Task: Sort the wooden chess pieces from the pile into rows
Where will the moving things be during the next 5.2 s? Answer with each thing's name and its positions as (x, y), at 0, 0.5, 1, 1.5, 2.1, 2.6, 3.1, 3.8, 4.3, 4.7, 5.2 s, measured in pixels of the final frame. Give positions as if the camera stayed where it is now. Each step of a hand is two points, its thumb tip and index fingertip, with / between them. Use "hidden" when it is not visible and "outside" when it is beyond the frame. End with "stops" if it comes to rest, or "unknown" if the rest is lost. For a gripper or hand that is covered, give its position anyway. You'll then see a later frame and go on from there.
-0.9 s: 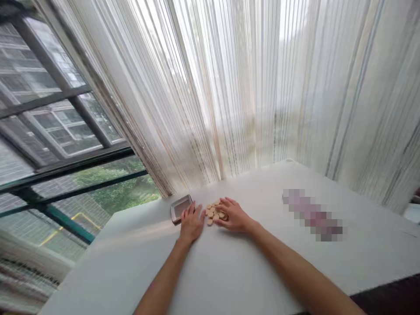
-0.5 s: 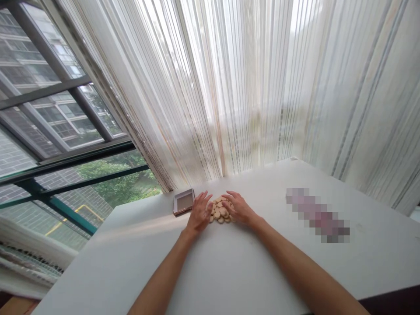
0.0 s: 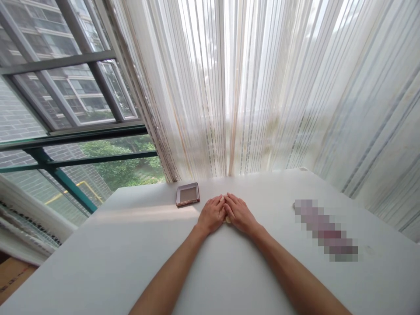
pile of round wooden chess pieces: (226, 215) (225, 214) (229, 209) (230, 209) (229, 207) (229, 207) (233, 208) (229, 207) (228, 208) (232, 208) (234, 208)
right hand: (226, 206)/(223, 197) (225, 207)/(223, 196) (220, 258)/(208, 243) (249, 249)/(238, 228) (234, 216)/(231, 197) (238, 211)/(238, 209) (244, 202)/(245, 200) (238, 213)/(236, 199) (236, 209)/(232, 205) (242, 203)/(239, 201) (247, 205)/(242, 203)

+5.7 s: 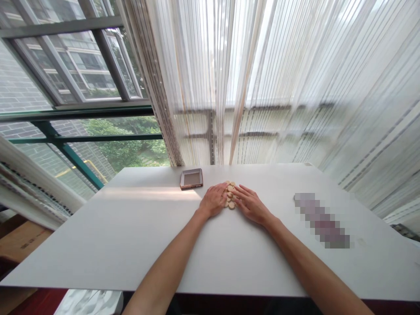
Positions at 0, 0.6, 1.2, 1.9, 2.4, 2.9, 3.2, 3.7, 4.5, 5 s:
left hand: (227, 193)/(230, 185) (227, 194)/(230, 186) (228, 194)/(230, 187) (228, 195)/(231, 188) (228, 195)/(231, 189) (228, 196)/(231, 189) (217, 185)/(223, 183) (219, 198)/(222, 192) (218, 200)/(222, 197) (217, 200)/(220, 194)
right hand: (237, 201)/(230, 192) (236, 200)/(235, 200) (252, 191)/(248, 186) (235, 198)/(229, 194) (235, 200)/(231, 199) (236, 199)/(232, 197) (231, 202)/(225, 196) (231, 202)/(225, 197) (257, 185)/(253, 179) (257, 193)/(252, 185)

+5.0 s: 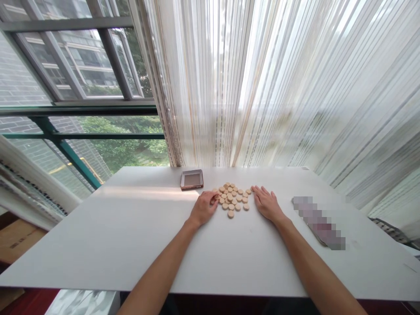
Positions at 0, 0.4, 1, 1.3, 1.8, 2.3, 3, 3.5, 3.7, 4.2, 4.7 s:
round wooden chess piece: hidden hidden hidden hidden hidden hidden hidden (222, 188) (218, 188) (206, 196) hidden
left hand: (218, 201)/(221, 195) (199, 189)/(199, 185) (206, 200)/(209, 191) (219, 213)/(220, 195) (233, 213)/(230, 193) (231, 211)/(230, 194) (228, 206)/(227, 191) (226, 189)/(225, 190) (222, 187)/(221, 184) (199, 199)/(202, 193) (215, 202)/(210, 187)
right hand: (256, 195)/(252, 187) (253, 195)/(251, 187) (254, 193)/(250, 184) (234, 204)/(225, 199) (241, 195)/(235, 189) (260, 195)/(257, 186) (260, 189)/(255, 181) (261, 187)/(256, 184) (260, 187)/(255, 185) stops

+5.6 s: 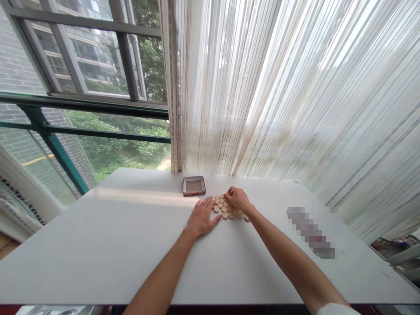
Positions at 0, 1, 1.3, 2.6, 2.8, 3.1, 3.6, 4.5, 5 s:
pile of round wooden chess pieces: (225, 207) (231, 206) (231, 206) (230, 201) (227, 199) (226, 197) (227, 194) (231, 194) (231, 194)
left hand: (220, 215)/(217, 201) (223, 219)/(219, 198) (226, 223)/(220, 198) (229, 218)/(228, 196) (228, 209)/(226, 193) (227, 203)/(225, 191) (226, 200)/(224, 189) (226, 213)/(227, 210) (229, 216)/(230, 214)
right hand: (225, 194)/(227, 195) (248, 204)/(249, 193) (240, 224)/(241, 197) (234, 223)/(233, 195) (230, 213)/(229, 190) (228, 207)/(227, 189) (232, 199)/(231, 188) (248, 205)/(250, 206) (251, 204)/(247, 199)

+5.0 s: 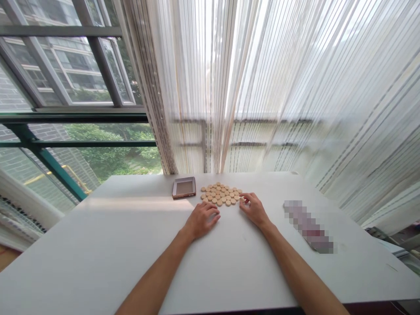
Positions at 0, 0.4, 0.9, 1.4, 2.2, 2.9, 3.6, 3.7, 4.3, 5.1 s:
round wooden chess piece: hidden hidden hidden hidden (232, 206) (220, 213) (220, 214) (221, 212) (220, 214) (228, 213)
left hand: (219, 216)/(221, 214) (222, 220)/(224, 211) (221, 218)/(223, 212) (218, 215)/(222, 212) (218, 217)/(221, 216) (221, 218)/(223, 211) (221, 218)/(221, 212) (221, 218)/(222, 211) (221, 218)/(221, 211) (223, 224)/(225, 215)
right hand: (243, 201)/(240, 196) (241, 203)/(241, 202) (253, 194)/(249, 190) (228, 213)/(220, 209) (232, 211)/(230, 204) (225, 216)/(220, 210) (224, 215)/(220, 212) (225, 214)/(221, 211) (224, 215)/(221, 213) (226, 213)/(229, 214)

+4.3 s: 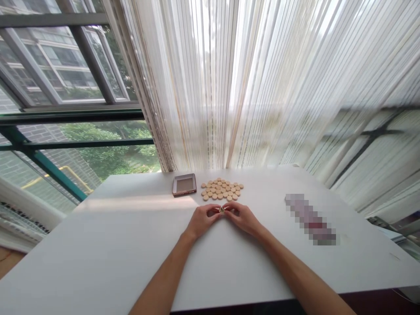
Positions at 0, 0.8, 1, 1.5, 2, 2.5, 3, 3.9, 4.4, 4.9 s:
round wooden chess piece: (222, 210) (230, 209) (229, 206) (225, 212) stops
left hand: (222, 215)/(223, 207) (225, 220)/(226, 211) (225, 218)/(225, 209) (225, 218)/(226, 210) (224, 223)/(228, 215) (226, 222)/(228, 216) (225, 217)/(225, 210) (226, 216)/(221, 215) (226, 216)/(222, 217) (222, 214)/(225, 212)
right hand: (226, 211)/(223, 209) (228, 209)/(230, 210) (230, 207)/(227, 207) (229, 214)/(227, 210) (225, 216)/(228, 213) (228, 214)/(227, 212) (228, 215)/(226, 210) (225, 220)/(223, 216) stops

